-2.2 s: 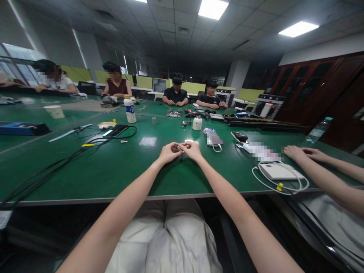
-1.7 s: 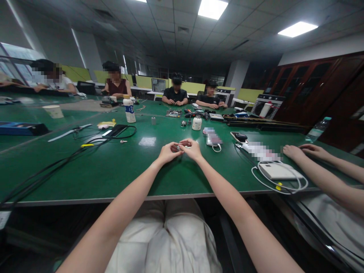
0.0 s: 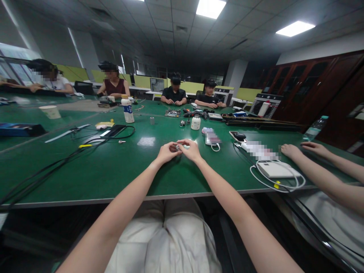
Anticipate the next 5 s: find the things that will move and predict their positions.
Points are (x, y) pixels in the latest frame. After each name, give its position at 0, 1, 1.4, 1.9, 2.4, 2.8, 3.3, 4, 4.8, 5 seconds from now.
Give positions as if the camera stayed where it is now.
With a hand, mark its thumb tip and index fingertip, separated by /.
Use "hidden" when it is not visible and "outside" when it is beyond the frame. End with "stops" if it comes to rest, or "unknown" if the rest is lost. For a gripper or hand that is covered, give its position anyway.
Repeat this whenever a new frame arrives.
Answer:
right hand: (179, 146)/(176, 144) (184, 142)/(185, 137) (186, 157)/(184, 151) (179, 145)/(178, 143) (182, 144)/(181, 138) (179, 145)/(180, 138) (187, 152)/(188, 140) (184, 144)/(185, 137) (178, 145)/(177, 140) (182, 143)/(181, 140)

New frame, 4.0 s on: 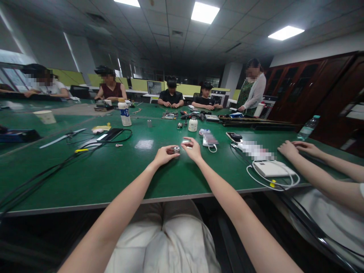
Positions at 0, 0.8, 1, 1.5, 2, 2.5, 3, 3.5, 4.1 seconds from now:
right hand: (182, 146)/(183, 139) (176, 147)/(175, 142) (179, 144)/(179, 142) (177, 145)/(179, 140) (184, 157)/(183, 152) (178, 145)/(177, 143) (176, 147)/(174, 145) (176, 147)/(176, 143) (181, 149)/(181, 146)

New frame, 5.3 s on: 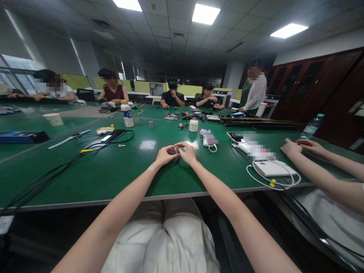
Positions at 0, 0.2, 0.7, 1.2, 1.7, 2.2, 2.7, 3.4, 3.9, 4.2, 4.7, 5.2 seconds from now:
right hand: (177, 147)/(174, 147) (178, 148)/(174, 147) (179, 146)/(179, 142) (182, 151)/(182, 147) (183, 152)/(182, 147) (177, 148)/(175, 144) (176, 147)/(176, 142) (176, 146)/(176, 141) (185, 158)/(185, 154) (185, 158)/(186, 154) (177, 146)/(177, 143) (179, 148)/(175, 146)

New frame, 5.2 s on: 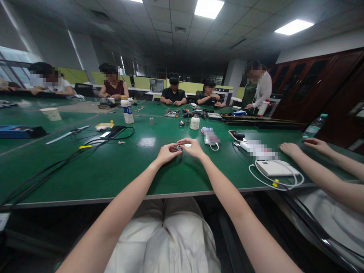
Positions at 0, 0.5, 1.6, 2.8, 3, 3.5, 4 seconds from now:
right hand: (180, 146)/(177, 143) (182, 143)/(181, 139) (185, 158)/(184, 151) (179, 145)/(176, 143) (179, 146)/(175, 143) (181, 143)/(180, 139) (184, 143)/(184, 139)

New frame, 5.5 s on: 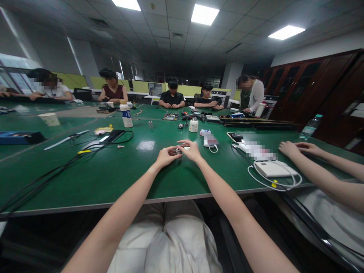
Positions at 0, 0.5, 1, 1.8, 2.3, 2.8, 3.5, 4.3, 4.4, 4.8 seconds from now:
right hand: (178, 148)/(176, 143) (182, 140)/(181, 145) (184, 142)/(184, 151) (185, 142)/(184, 151) (186, 143)/(183, 150) (178, 148)/(178, 149) (184, 152)/(186, 152) (190, 148)/(189, 149) (189, 149)/(189, 151) (184, 157)/(185, 154)

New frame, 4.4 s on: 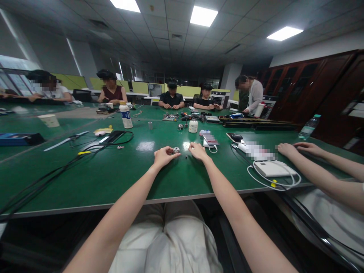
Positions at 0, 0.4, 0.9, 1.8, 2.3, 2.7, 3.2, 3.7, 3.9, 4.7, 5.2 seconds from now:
tiny dark screw: (187, 157) (186, 157) (183, 146) hidden hidden hidden hidden hidden hidden hidden hidden
right hand: (189, 149)/(189, 151) (184, 157)/(185, 155) (183, 147)/(184, 147) (182, 144)/(182, 142) (181, 146)/(181, 143) (187, 159)/(187, 155) (184, 148)/(186, 145) (179, 150)/(179, 145) (179, 150)/(178, 145) (177, 150)/(178, 144) (184, 158)/(182, 146)

